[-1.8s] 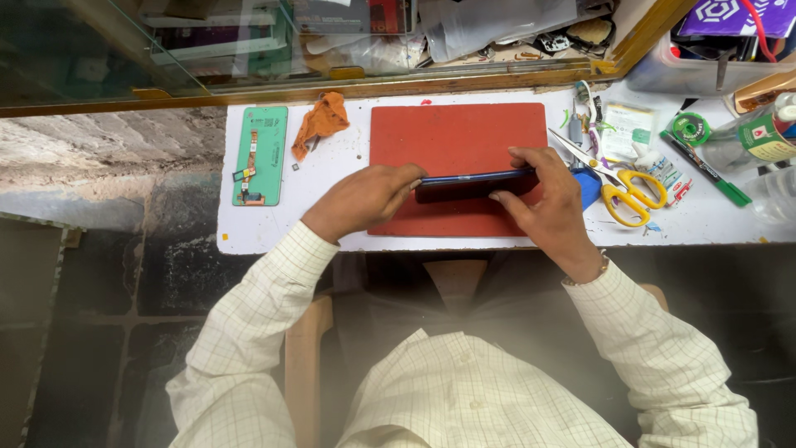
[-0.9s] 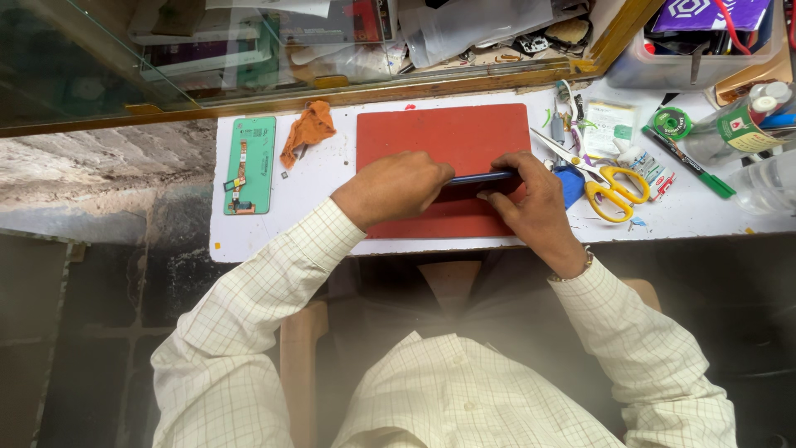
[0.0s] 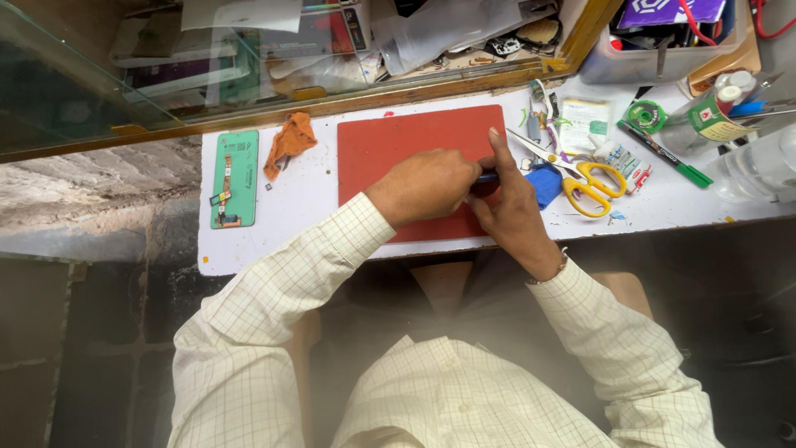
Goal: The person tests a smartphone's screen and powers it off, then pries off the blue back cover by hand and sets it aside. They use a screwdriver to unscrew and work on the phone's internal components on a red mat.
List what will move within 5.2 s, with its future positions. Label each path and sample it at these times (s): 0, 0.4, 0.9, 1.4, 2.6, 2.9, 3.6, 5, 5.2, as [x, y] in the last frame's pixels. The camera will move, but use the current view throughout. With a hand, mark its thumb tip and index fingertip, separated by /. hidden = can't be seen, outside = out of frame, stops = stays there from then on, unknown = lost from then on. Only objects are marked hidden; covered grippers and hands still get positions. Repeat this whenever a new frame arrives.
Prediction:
smartphone body: [478, 185] [483, 165] [446, 172] [440, 170] [431, 176] [429, 183] [414, 203] [435, 193] [439, 193]
blue phone back cover: [483, 178] [487, 153] [449, 161] [441, 161] [434, 166] [435, 175] [412, 198] [436, 184] [441, 184]
left hand: [457, 190]/[466, 181] [458, 171]/[468, 156] [413, 179]/[419, 165] [408, 173]/[414, 163] [388, 177]/[396, 171] [402, 193]/[417, 178] [380, 207]/[390, 193] [369, 198]/[377, 197] [387, 195]/[394, 194]
right hand: [468, 197]/[496, 129] [479, 178]/[491, 148] [453, 182]/[458, 154] [451, 181]/[451, 156] [426, 191]/[435, 153] [409, 198]/[416, 179] [445, 205]/[430, 193] [471, 196]/[472, 176] [470, 198]/[468, 172]

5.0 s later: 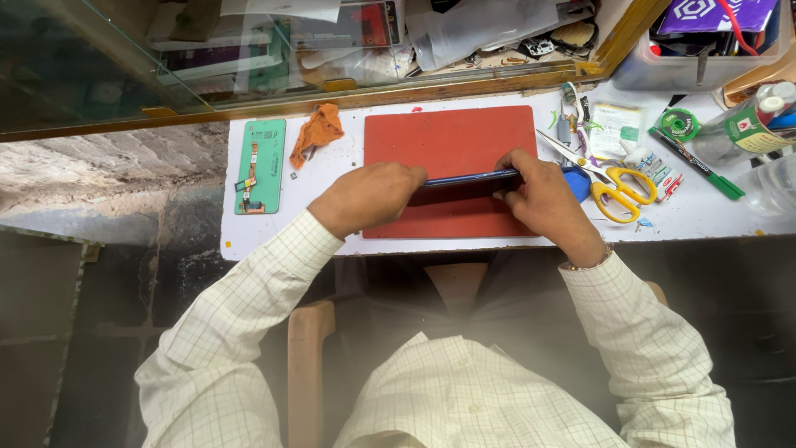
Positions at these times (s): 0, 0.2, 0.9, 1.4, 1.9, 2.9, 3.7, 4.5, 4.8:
smartphone body: [465, 187] [469, 186] [492, 181] [478, 156] [440, 158] [455, 190] [446, 166] [430, 157] [428, 160]
blue phone back cover: [466, 178] [472, 177] [497, 171] [480, 150] [445, 154] [464, 195] [457, 169] [449, 154] [453, 153]
left hand: [400, 187]/[407, 187] [417, 185]/[424, 185] [467, 177]/[466, 177] [432, 152]/[397, 120] [449, 176]/[404, 116] [449, 180]/[441, 114] [449, 188]/[438, 110] [437, 184]/[420, 115] [430, 189]/[416, 120]
right hand: [499, 192]/[502, 172] [499, 193]/[499, 168] [505, 194]/[503, 149] [511, 178]/[515, 160] [469, 190]/[474, 164] [421, 155]/[443, 152] [435, 110]/[441, 120] [452, 210]/[450, 130] [455, 211]/[455, 134]

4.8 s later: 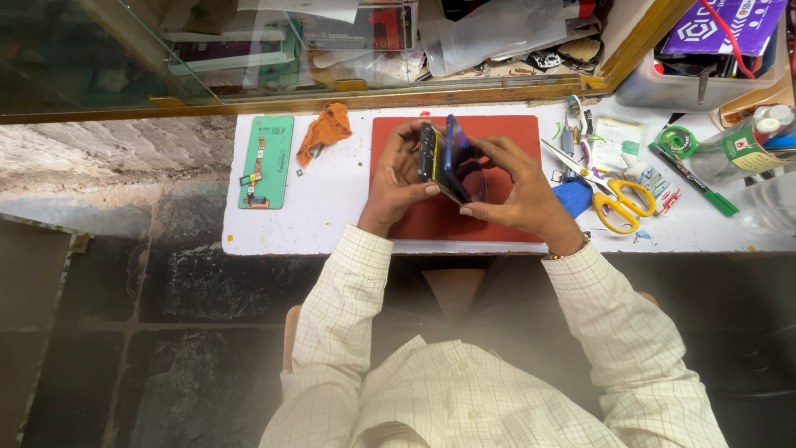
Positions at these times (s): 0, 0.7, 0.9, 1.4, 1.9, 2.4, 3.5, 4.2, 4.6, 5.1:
smartphone body: [437, 163] [449, 170] [455, 175] [477, 163] [469, 168] [472, 174] [468, 190] [470, 188] stops
blue phone back cover: [463, 157] [462, 169] [464, 174] [482, 158] [476, 164] [479, 166] [506, 149] [510, 142] [513, 143] [558, 105]
left hand: [438, 191]/[427, 123] [467, 215]/[446, 127] [474, 217]/[455, 135] [490, 230]/[511, 226] [483, 227]/[505, 224] [444, 172]/[432, 129] [428, 175]/[437, 142] [431, 172]/[438, 141] [440, 177]/[434, 136] [443, 187]/[429, 143]
right hand: [461, 214]/[465, 138] [475, 226]/[470, 150] [488, 209]/[495, 149] [499, 175]/[482, 176] [484, 202]/[469, 165] [487, 212]/[486, 141] [535, 159]/[503, 155] [537, 125]/[512, 131] [540, 132]/[509, 138] [591, 108]/[550, 99]

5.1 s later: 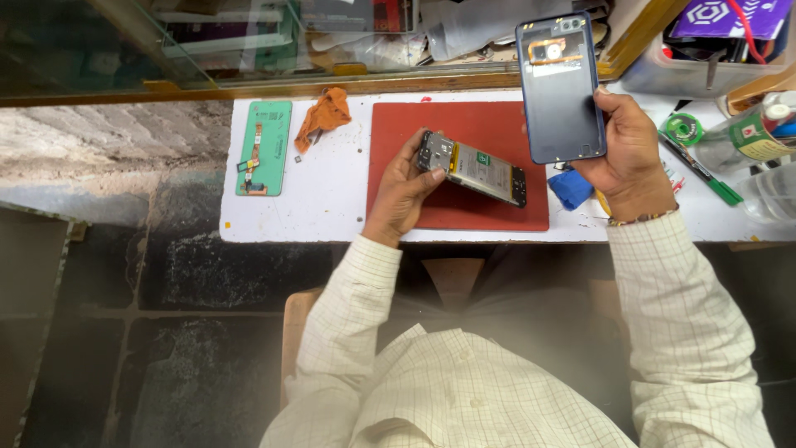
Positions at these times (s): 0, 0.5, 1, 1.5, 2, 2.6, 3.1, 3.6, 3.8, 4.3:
smartphone body: [473, 171] [467, 178] [465, 185] [465, 188] [470, 178] stops
blue phone back cover: [561, 88] [302, 134] [285, 156] [295, 154] stops
grey precision screwdriver: [568, 128] [568, 128] [568, 128] [568, 128] [568, 128] [573, 119] [573, 119] [648, 88] [628, 138] [489, 239]
left hand: [443, 173]/[429, 127] [435, 194]/[413, 145] [430, 198]/[412, 163] [432, 210]/[420, 170] [430, 209]/[419, 145] [430, 211]/[421, 148] [428, 208]/[418, 149] [429, 208]/[422, 150] [423, 192]/[415, 154] [445, 237]/[442, 241]
right hand: [596, 90]/[554, 81] [314, 136]/[316, 138] [280, 163]/[291, 154] [327, 200]/[330, 166] [624, 189]/[635, 170] [568, 124]/[582, 117] [577, 123]/[582, 102] [648, 87]/[672, 67] [611, 147]/[627, 130] [490, 244]/[499, 227]

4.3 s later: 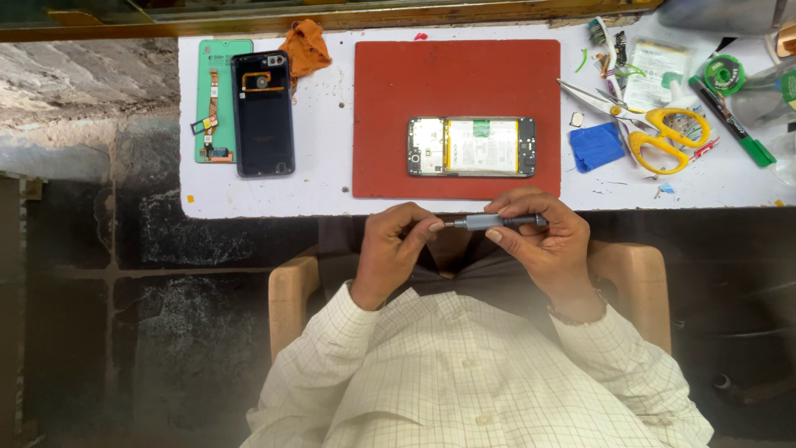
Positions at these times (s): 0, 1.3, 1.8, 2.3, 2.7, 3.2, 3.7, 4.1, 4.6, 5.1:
grey precision screwdriver: [490, 221] [491, 162] [596, 160] [603, 147] [609, 155] [495, 165] [480, 160] [479, 159] [468, 157] [469, 156]
left hand: [442, 222]/[438, 225] [419, 183]/[404, 148] [411, 187]/[408, 180] [412, 187]/[410, 180] [415, 184]/[409, 171] [414, 186]/[408, 162] stops
right hand: [493, 231]/[504, 212] [480, 172]/[495, 150] [591, 170]/[602, 155] [603, 150]/[613, 138] [616, 165]/[629, 148] [496, 174]/[504, 150] [478, 169]/[483, 145] [475, 169]/[479, 144] [460, 164]/[463, 136] [464, 162]/[468, 136]

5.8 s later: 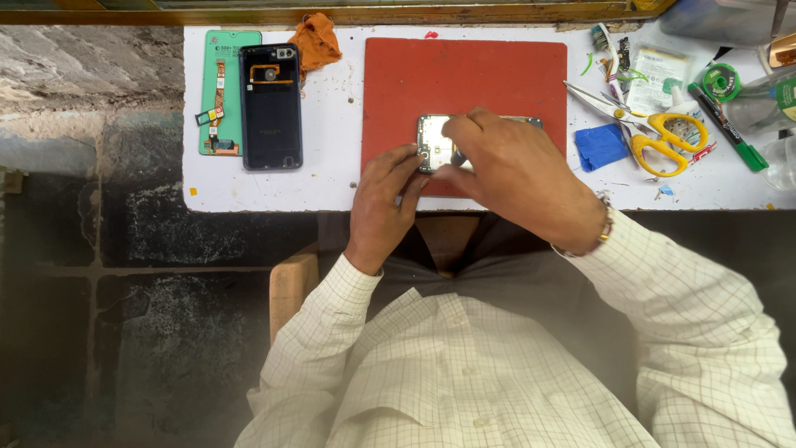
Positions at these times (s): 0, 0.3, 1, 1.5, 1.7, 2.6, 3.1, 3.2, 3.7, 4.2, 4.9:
smartphone body: [442, 143] [435, 146] [440, 145] [444, 144] [468, 145] [485, 146] [478, 145] [478, 143] [469, 144] [451, 146] [454, 147]
grey precision screwdriver: [459, 156] [459, 153] [460, 148] [464, 153] [478, 159] [506, 131] [499, 120] [494, 118] [476, 113] [450, 108] hidden
left hand: [424, 179]/[421, 156] [422, 179]/[419, 158] [421, 180]/[419, 158] [423, 182]/[419, 156] [428, 181]/[424, 154] [455, 152]/[463, 135] [423, 158]/[425, 146] stops
right hand: [447, 167]/[456, 140] [446, 165]/[440, 145] [453, 164]/[451, 138] [463, 167]/[461, 147] [488, 170]/[480, 153] [500, 142]/[508, 119] [492, 129]/[503, 106] [490, 129]/[500, 105] [467, 125]/[476, 103] [447, 123]/[447, 98] [450, 122]/[457, 98]

